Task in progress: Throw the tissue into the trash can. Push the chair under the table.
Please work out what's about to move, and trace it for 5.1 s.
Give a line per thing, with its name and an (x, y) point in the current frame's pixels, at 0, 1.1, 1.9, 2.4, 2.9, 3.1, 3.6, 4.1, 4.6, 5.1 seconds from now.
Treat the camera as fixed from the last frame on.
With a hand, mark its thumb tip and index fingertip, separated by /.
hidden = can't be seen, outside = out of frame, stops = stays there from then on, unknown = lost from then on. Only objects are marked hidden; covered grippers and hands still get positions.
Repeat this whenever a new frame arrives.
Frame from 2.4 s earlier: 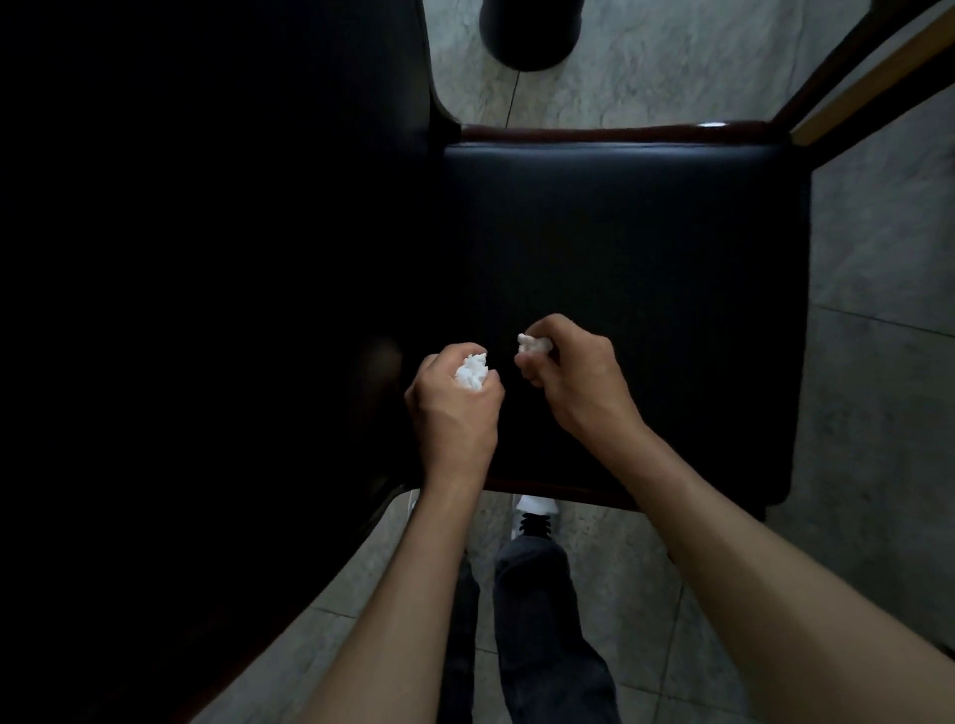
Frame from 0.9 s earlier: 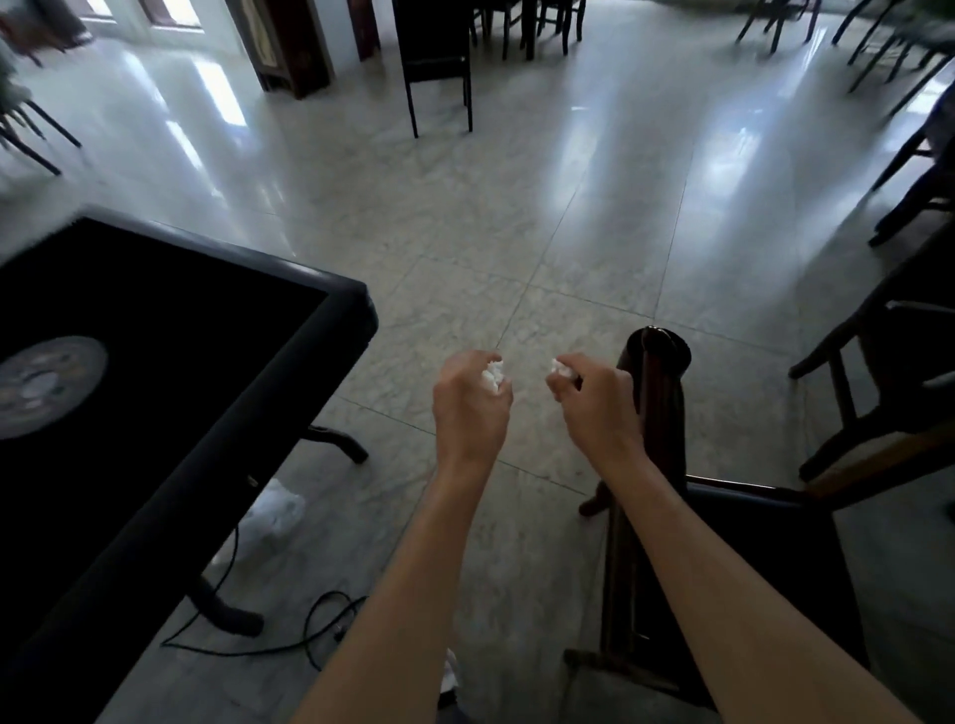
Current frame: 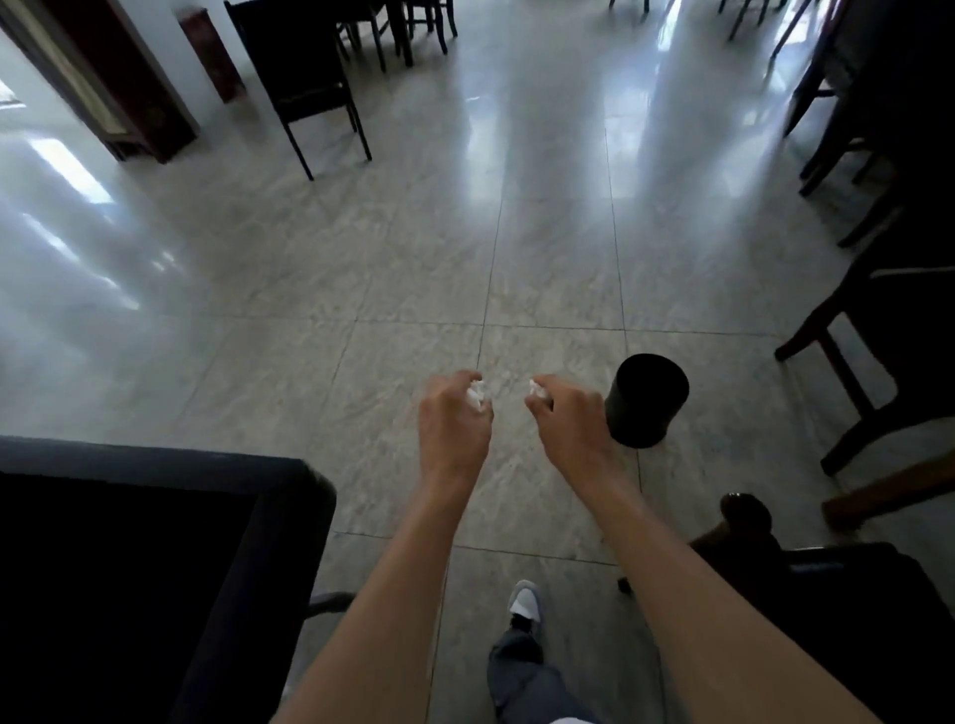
larger crumpled white tissue: (476, 394) (701, 197) (665, 340) (647, 380) (640, 391) (639, 393) (644, 381) hidden hidden hidden
smaller crumpled white tissue: (537, 391) (746, 209) (685, 358) (661, 401) (652, 412) (651, 415) (649, 400) hidden hidden hidden
left hand: (482, 401)/(479, 376) (707, 197)/(718, 185) (668, 342)/(671, 338) (654, 383)/(652, 380) (646, 397)/(642, 396) (645, 399)/(642, 398) (650, 390)/(645, 389) (681, 344)/(678, 333) (793, 234)/(800, 211) (899, 115)/(920, 78)
right hand: (538, 394)/(537, 404) (743, 203)/(747, 205) (680, 353)/(688, 355) (658, 395)/(660, 399) (650, 408)/(649, 412) (649, 415)/(651, 417) (650, 401)/(652, 405) (689, 353)/(703, 363) (808, 251)/(858, 248) (934, 122)/outside

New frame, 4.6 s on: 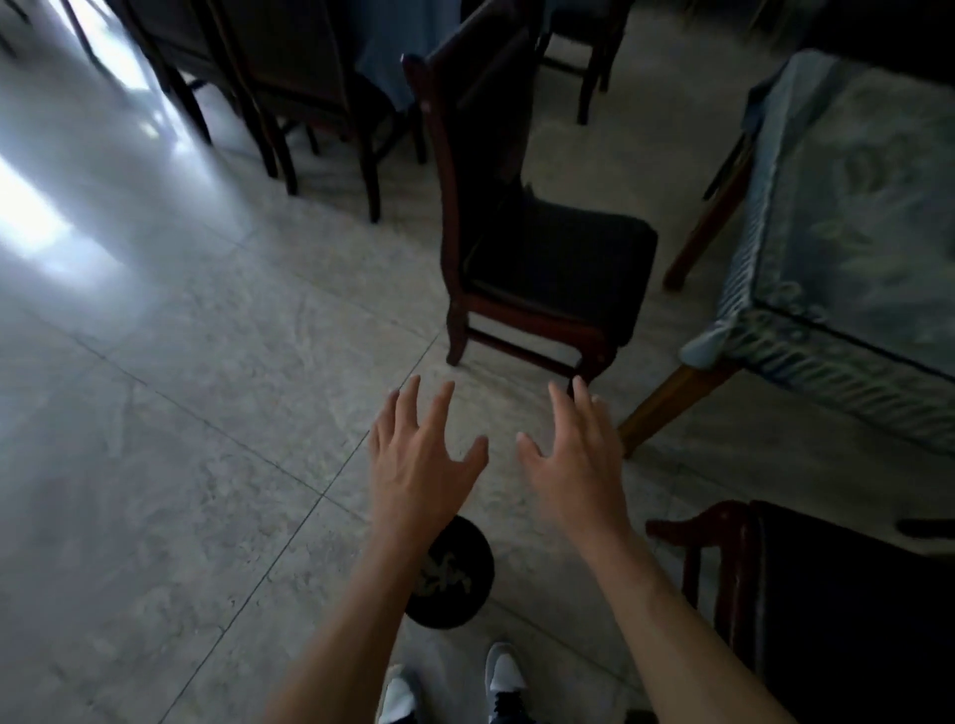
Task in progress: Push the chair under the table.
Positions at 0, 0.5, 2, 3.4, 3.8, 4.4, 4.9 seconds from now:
left hand: (487, 436)/(444, 379) (553, 280)/(496, 178) (158, 60)/(160, 30) outside outside outside outside
right hand: (520, 431)/(558, 378) (626, 270)/(682, 194) (205, 67)/(247, 56) outside outside outside/(530, 13) outside

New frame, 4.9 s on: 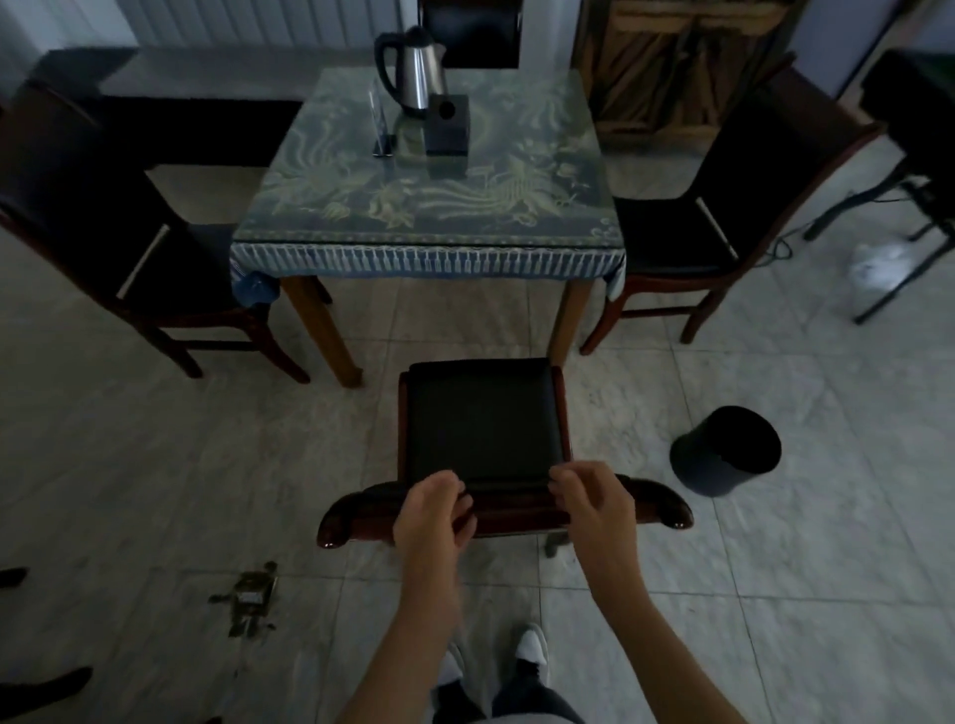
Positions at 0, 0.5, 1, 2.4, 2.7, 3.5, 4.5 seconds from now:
wooden chair with black padding: (492, 470) (490, 470) (491, 473) (450, 466) (431, 458) (422, 454) (417, 386)
left hand: (453, 480)/(454, 474) (419, 486)/(428, 493) (431, 498)/(407, 502) (361, 486)/(364, 490) (334, 479)/(341, 489) (333, 483)/(342, 485) (350, 402)/(344, 402)
right hand: (562, 475)/(554, 473) (578, 484)/(561, 491) (559, 495)/(563, 490) (493, 492)/(499, 491) (474, 485)/(477, 481) (461, 480)/(458, 476) (466, 406)/(470, 406)

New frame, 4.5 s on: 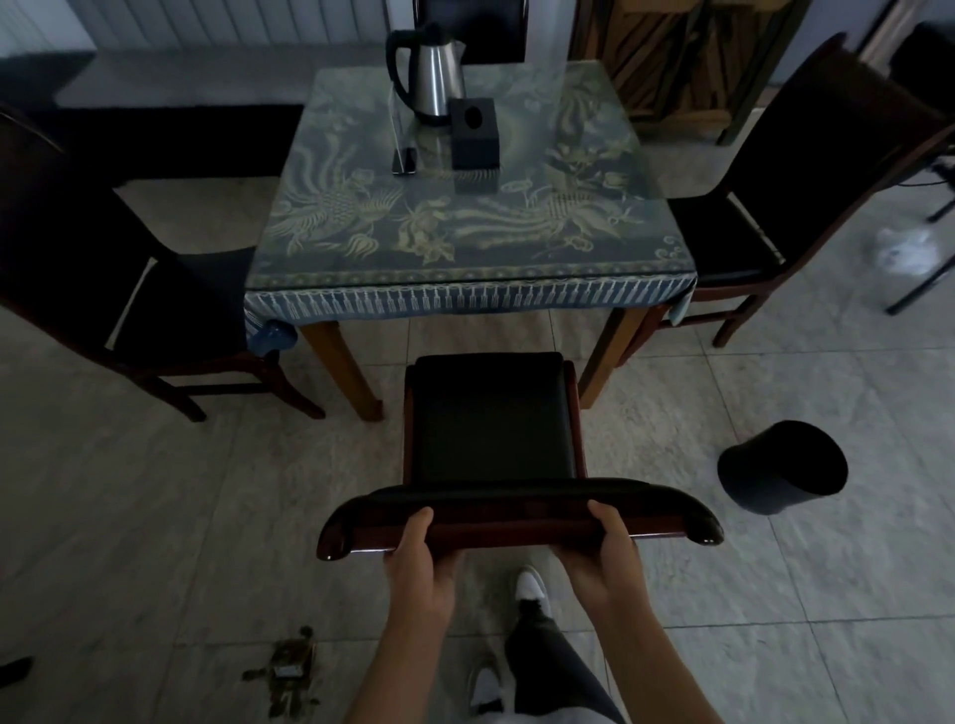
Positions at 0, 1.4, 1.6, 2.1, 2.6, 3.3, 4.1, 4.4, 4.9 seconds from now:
wooden chair with black padding: (501, 470) (494, 406) stops
left hand: (435, 510)/(422, 503) (431, 382)/(423, 387) (430, 378)/(422, 383) (426, 366)/(425, 378) (430, 396)/(434, 401) (453, 339)/(421, 277) (273, 293)/(224, 247) (80, 305)/(7, 255) outside
right hand: (582, 508)/(575, 498) (555, 379)/(572, 382) (554, 375)/(570, 376) (560, 363)/(556, 368) (547, 399)/(539, 404) (522, 332)/(532, 279) (308, 279)/(301, 219) (114, 277)/(97, 217) outside

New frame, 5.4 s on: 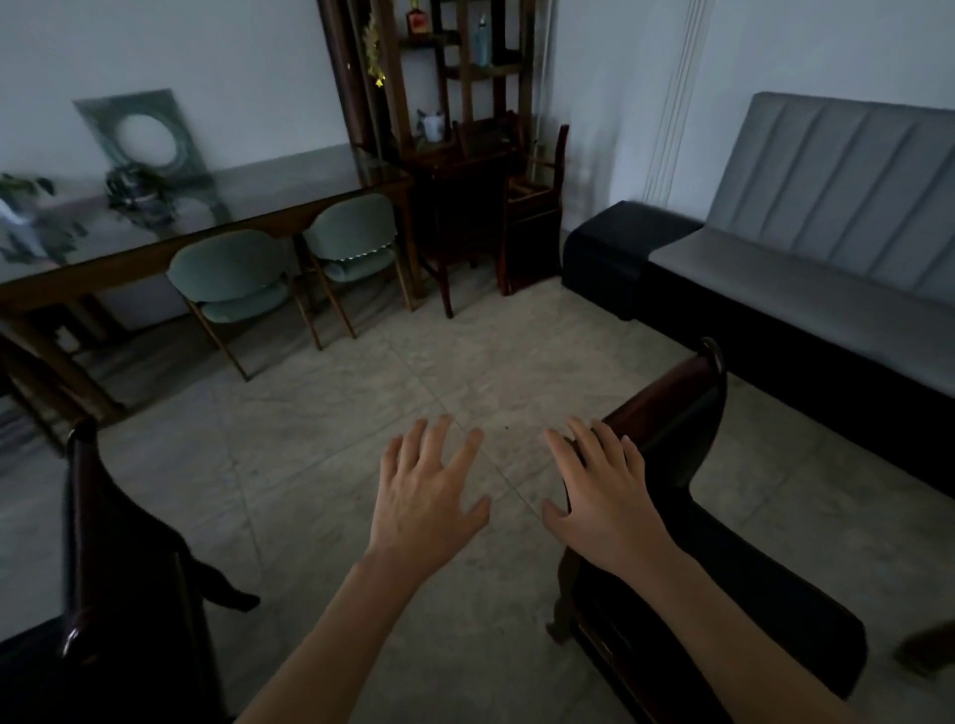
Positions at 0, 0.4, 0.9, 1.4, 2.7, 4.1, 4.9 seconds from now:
wooden chair with black padding: (686, 545) (686, 545) (686, 545) (686, 545) (686, 545) (670, 544) (706, 517)
left hand: (487, 502)/(472, 431) (487, 380)/(483, 337) (518, 290)/(525, 262) (624, 270)/(643, 245) (731, 323)/(758, 338) (687, 388)/(696, 400) (723, 367)/(730, 378)
right hand: (541, 503)/(552, 431) (532, 387)/(547, 341) (547, 307)/(573, 275) (646, 282)/(685, 260) (686, 355)/(698, 386) (632, 427)/(633, 444) (675, 405)/(677, 417)

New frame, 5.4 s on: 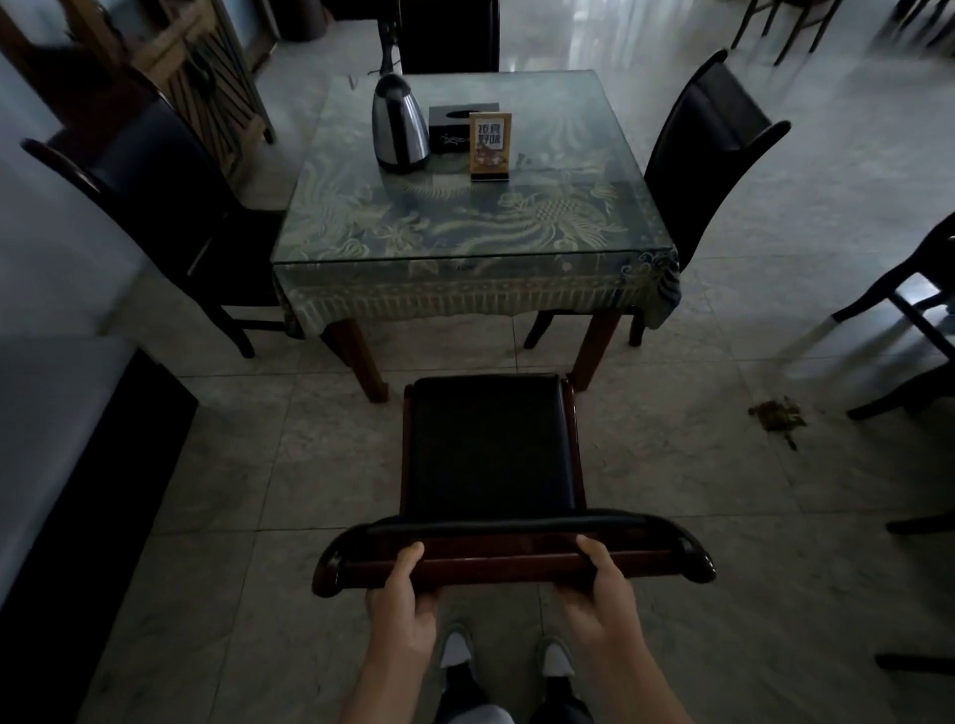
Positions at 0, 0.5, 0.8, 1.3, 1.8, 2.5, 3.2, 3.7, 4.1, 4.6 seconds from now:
wooden chair with black padding: (498, 496) (498, 489) (498, 473) (492, 431) (490, 401) (489, 379) stops
left hand: (425, 544)/(414, 537) (425, 533)/(414, 529) (428, 512)/(418, 511) (426, 449)/(415, 446) (424, 400)/(413, 402) (429, 360)/(415, 363) (431, 350)/(420, 358) (440, 361)/(439, 383) (443, 351)/(419, 307) (369, 337)/(340, 283)
right hand: (568, 539)/(567, 535) (571, 528)/(573, 522) (568, 506)/(568, 502) (553, 443)/(555, 440) (542, 398)/(544, 399) (538, 358)/(546, 367) (540, 347)/(549, 360) (523, 374)/(523, 384) (516, 345)/(521, 321) (432, 330)/(440, 277)

